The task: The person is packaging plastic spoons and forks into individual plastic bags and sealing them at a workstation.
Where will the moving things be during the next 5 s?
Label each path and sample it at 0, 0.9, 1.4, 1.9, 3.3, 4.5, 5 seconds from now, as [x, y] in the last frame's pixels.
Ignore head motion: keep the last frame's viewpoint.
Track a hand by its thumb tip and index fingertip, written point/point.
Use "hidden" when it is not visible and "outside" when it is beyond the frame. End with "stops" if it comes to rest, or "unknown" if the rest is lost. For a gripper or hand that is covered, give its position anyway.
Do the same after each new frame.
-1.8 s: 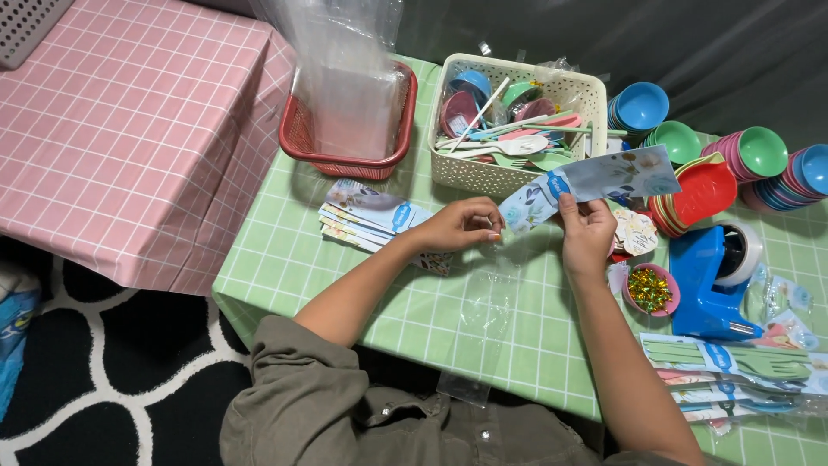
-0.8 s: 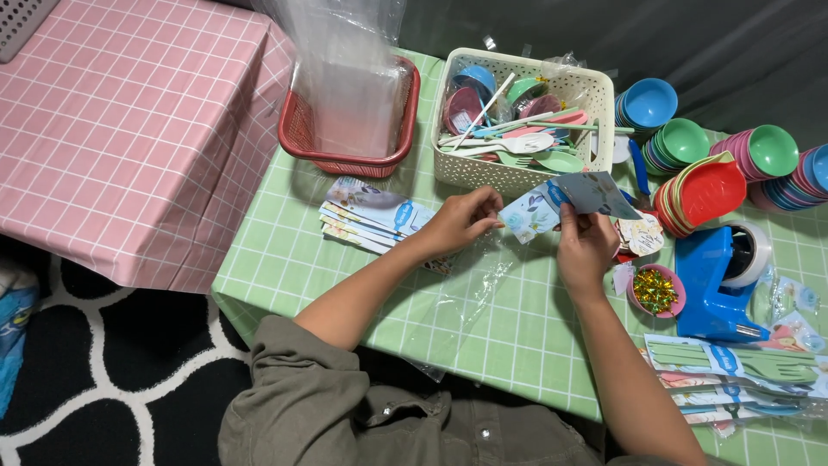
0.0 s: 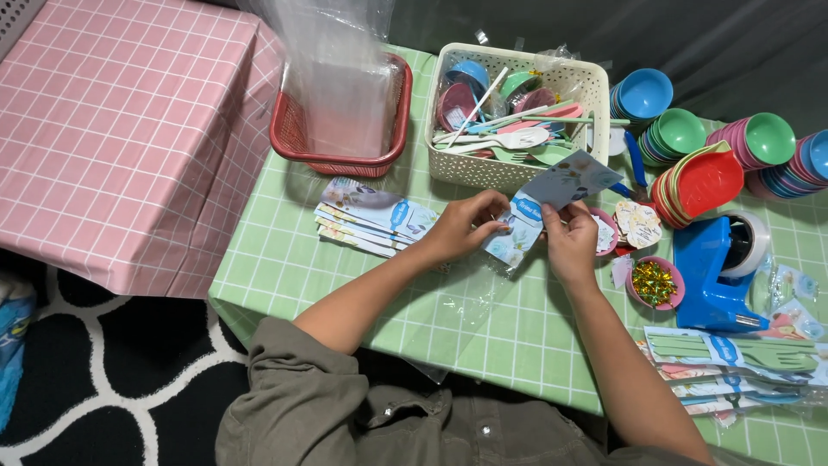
blue floral backing card: [543, 203] [526, 215] [514, 244] [499, 240] [494, 196] [535, 182] [530, 168]
clear plastic bag: [468, 304] [490, 308] [494, 298] [468, 284] [481, 239] [513, 231] [511, 220]
white plastic spoon: [502, 140] [502, 140] [502, 140] [502, 140] [562, 95] [629, 85] [573, 118]
left hand: [506, 224]/[507, 205] [507, 221]/[501, 217] [509, 223]/[501, 216] [504, 218]/[497, 201] [510, 197]/[511, 176] [539, 199]/[535, 159] [537, 164]/[530, 115]
right hand: [547, 205]/[550, 200] [539, 208]/[537, 207] [537, 218]/[540, 223] [531, 214]/[540, 183] [616, 69]/[620, 65] [703, 31]/[709, 21] [616, 51]/[619, 44]

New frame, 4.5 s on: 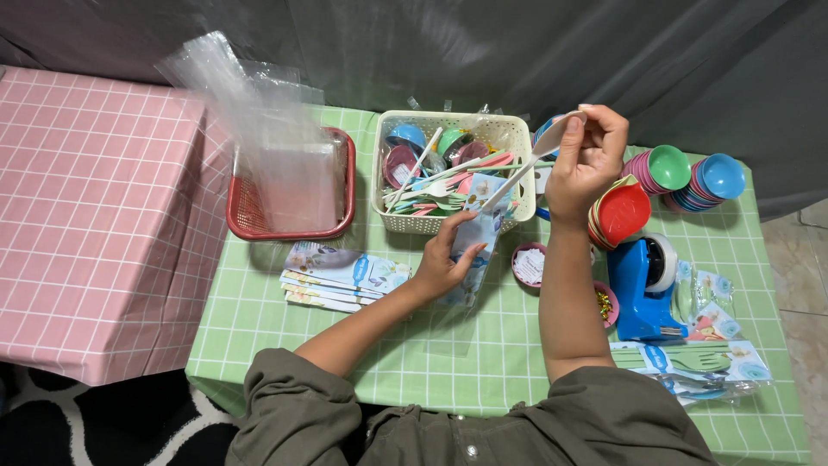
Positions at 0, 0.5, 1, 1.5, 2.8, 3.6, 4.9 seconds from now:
blue floral backing card: [476, 233] [468, 225] [469, 212] [463, 210] [454, 204] [470, 211] [462, 207]
clear plastic bag: [463, 278] [457, 272] [456, 266] [452, 264] stops
white plastic spoon: [529, 163] [494, 183] [495, 178] [476, 196] [463, 201] [482, 213] [474, 207]
white plastic fork: hidden hidden hidden hidden [556, 130] [497, 151] [473, 189]
left hand: [482, 247]/[472, 214] [473, 220]/[460, 180] [463, 249]/[452, 203] [461, 249]/[449, 207] [451, 242]/[437, 199] [458, 252]/[450, 209] [455, 247]/[445, 206]
right hand: [579, 117]/[582, 108] [521, 126]/[522, 119] [532, 123]/[534, 117] [493, 141]/[494, 139] [603, 113]/[605, 100] [553, 126]/[549, 120] [484, 143]/[475, 140]

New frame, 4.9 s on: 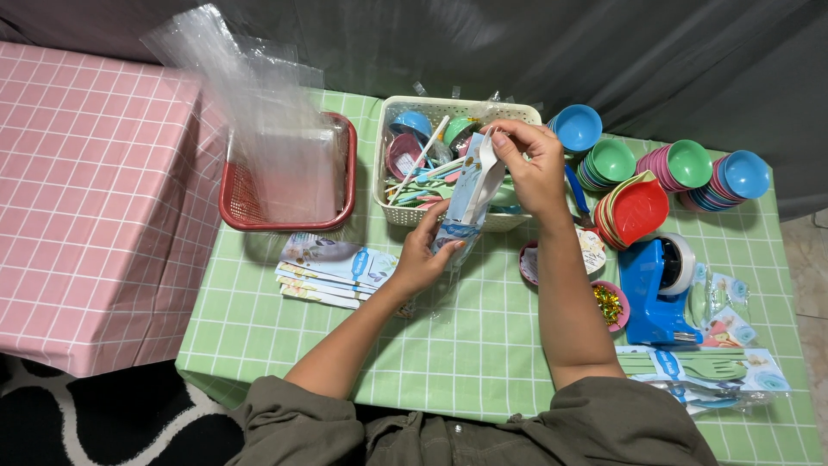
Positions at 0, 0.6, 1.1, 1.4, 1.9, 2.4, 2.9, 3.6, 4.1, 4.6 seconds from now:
blue floral backing card: [467, 201] [463, 201] [410, 170] [423, 175] [458, 192] [486, 213] [480, 207] [413, 171] [418, 174] [465, 201]
clear plastic bag: [450, 256] [452, 252] [417, 226] [423, 225] [446, 251] [460, 253] [458, 255] [420, 228] [423, 234] [450, 257]
white plastic spoon: [480, 201] [473, 203] [420, 169] [433, 171] [468, 190] [499, 214] [492, 208] [425, 167] [431, 169] [474, 198]
white plastic fork: [480, 181] [463, 194] [406, 174] [419, 176] [462, 192] [493, 216] [486, 210] [417, 168] [422, 170] [468, 200]
white plastic chopstick: hidden hidden [473, 157] [482, 156] [599, 117] [542, 153] [490, 180] [406, 171] [411, 173] [458, 199]
white plastic chopstick: [420, 158] [420, 158] [420, 158] [420, 158] [420, 158] [420, 158] [420, 158] hidden hidden [574, 112]
left hand: [458, 242]/[449, 199] [461, 240]/[448, 191] [423, 213]/[395, 174] [429, 217]/[401, 176] [458, 238]/[443, 193] [471, 259]/[470, 212] [467, 255]/[461, 206] [424, 213]/[395, 174] [428, 216]/[398, 175] [464, 244]/[450, 199]
right hand: [494, 132]/[484, 129] [472, 159]/[464, 143] [493, 138]/[486, 129] [481, 161]/[474, 151] [675, 101]/[664, 108] [592, 103]/[586, 102] [511, 127]/[520, 119] [464, 136]/[456, 128] [458, 112]/[455, 98] [673, 84]/[653, 87]

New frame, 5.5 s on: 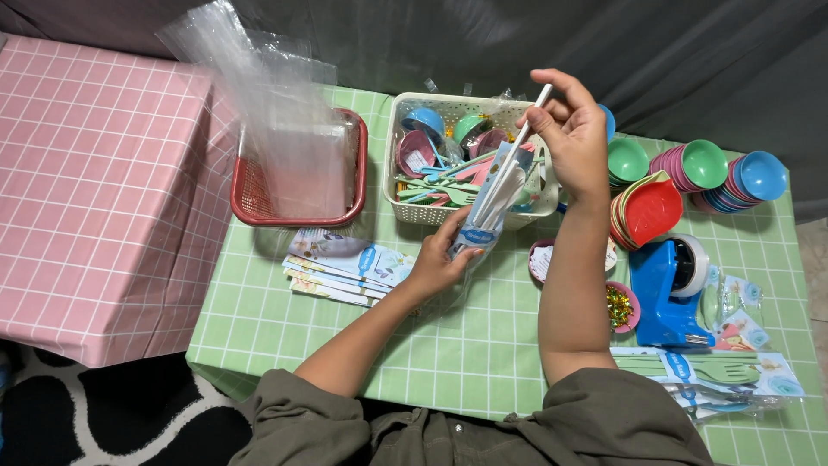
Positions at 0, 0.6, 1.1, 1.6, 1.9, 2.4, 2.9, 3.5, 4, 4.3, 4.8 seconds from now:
blue floral backing card: [490, 207] [486, 204] [473, 194] [466, 223] [453, 248] [452, 233] [453, 228] [464, 243] [463, 243] [460, 238] [459, 249]
clear plastic bag: [468, 256] [467, 255] [461, 255] [460, 245] [453, 248] [452, 227] [453, 225] [464, 240] [463, 240] [460, 235] [459, 247]
white plastic spoon: [499, 207] [495, 201] [485, 192] [474, 222] [461, 244] [460, 229] [460, 228] [472, 241] [471, 242] [469, 238] [466, 251]
white plastic fork: [493, 208] [488, 202] [477, 193] [467, 225] [455, 247] [455, 232] [454, 231] [465, 243] [466, 244] [463, 241] [461, 253]
white plastic chopstick: [484, 206] [477, 201] [466, 194] [455, 223] [443, 248] [442, 233] [447, 239] stops
white plastic chopstick: [512, 154] [490, 172] [471, 193] [459, 224] [447, 248] [445, 233] [451, 239] stops
left hand: [478, 250]/[473, 207] [477, 246]/[468, 201] [474, 237]/[456, 188] [472, 240]/[450, 187] [466, 235]/[442, 180] [451, 219]/[447, 187] [446, 219]/[436, 184] [447, 221]/[444, 197] [444, 219]/[447, 203] [445, 220]/[432, 190] [452, 224]/[440, 201]
right hand: [527, 107]/[535, 74] [502, 114]/[494, 104] [485, 128]/[481, 107] [476, 146]/[469, 160] [454, 189]/[450, 188] [464, 166]/[455, 139] [455, 206]/[464, 180] [470, 209]/[473, 210] [470, 209]/[471, 205] [471, 204]/[470, 207] [466, 213]/[463, 214]

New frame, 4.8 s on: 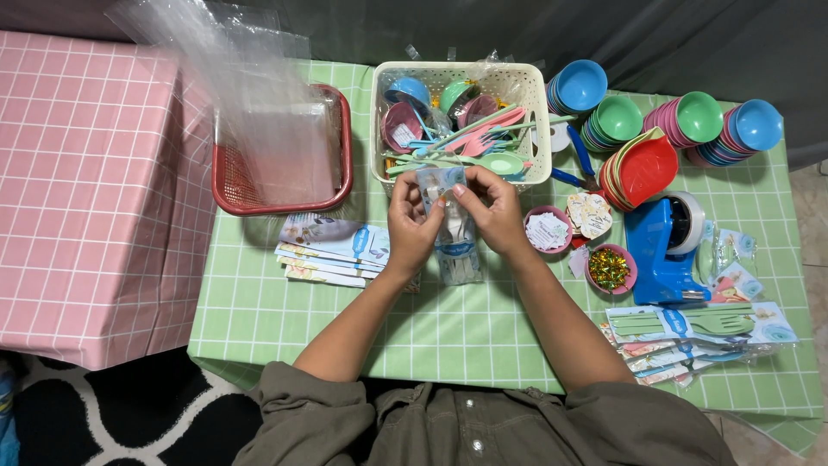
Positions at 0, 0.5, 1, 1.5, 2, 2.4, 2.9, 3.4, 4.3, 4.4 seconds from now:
blue floral backing card: [450, 224] [447, 229] [458, 222] [458, 212] [499, 181] [495, 179] [498, 181] [490, 215] [469, 254] [470, 254]
clear plastic bag: [450, 221] [447, 226] [458, 219] [458, 210] [500, 180] [498, 176] [503, 176] [490, 212] [469, 254] [470, 254]
white plastic spoon: [458, 225] [454, 233] [464, 227] [463, 218] [500, 191] [495, 189] [497, 192] [497, 224] [475, 263] [476, 263]
white plastic fork: [453, 228] [448, 235] [458, 229] [458, 221] [495, 190] [490, 188] [492, 191] [491, 225] [468, 265] [469, 266]
white plastic chopstick: [442, 219] [444, 222] [446, 224] [467, 203] [486, 184] [481, 181] [484, 183] [478, 220] [456, 259] [457, 260]
white plastic chopstick: [446, 219] [448, 222] [450, 224] [471, 204] [490, 185] [485, 183] [488, 184] [482, 220] [460, 259] [461, 260]
left hand: [442, 199]/[428, 175] [428, 186]/[431, 191] [456, 203]/[434, 160] [456, 204]/[443, 168] [467, 218]/[477, 194] [466, 214]/[475, 191] [465, 211]/[476, 189] [476, 223]/[479, 208] [451, 201]/[445, 197] [450, 200]/[455, 198]
right hand: [455, 186]/[453, 187] [450, 181]/[454, 174] [479, 165]/[478, 163] [464, 184]/[471, 155] [528, 157]/[530, 139] [517, 161]/[523, 137] [505, 167]/[517, 142] [508, 154]/[499, 161] [508, 192]/[489, 187] [503, 193]/[482, 193]

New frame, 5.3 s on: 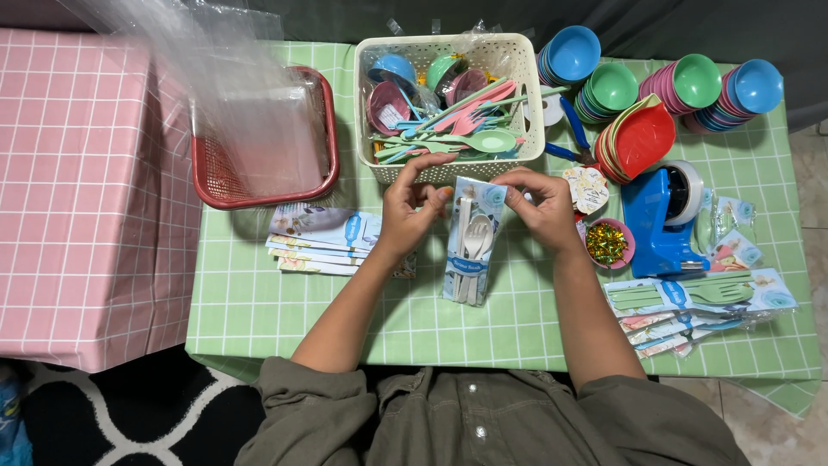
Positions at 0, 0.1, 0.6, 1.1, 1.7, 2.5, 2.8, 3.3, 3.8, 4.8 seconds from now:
blue floral backing card: [472, 241] [472, 241] [470, 235] [472, 238] [459, 257] [386, 275] [381, 269] [392, 269] [394, 272] [448, 270]
clear plastic bag: [472, 241] [472, 241] [470, 235] [472, 238] [459, 257] [386, 275] [381, 269] [392, 269] [394, 272] [448, 270]
left hand: [448, 185]/[445, 164] [457, 191]/[450, 163] [449, 187]/[442, 177] [463, 207]/[475, 185] [448, 218]/[460, 203] [355, 250]/[362, 231] [355, 246]/[361, 225] [367, 249]/[375, 227] [371, 249]/[379, 228] [388, 298]/[429, 223]
right hand: [498, 188]/[490, 184] [496, 189]/[487, 186] [490, 188]/[494, 197] [468, 226]/[467, 212] [519, 169]/[515, 164] [356, 155]/[359, 156] [376, 224]/[377, 221] [383, 243]/[381, 240] [385, 243]/[384, 239] [436, 280]/[446, 227]

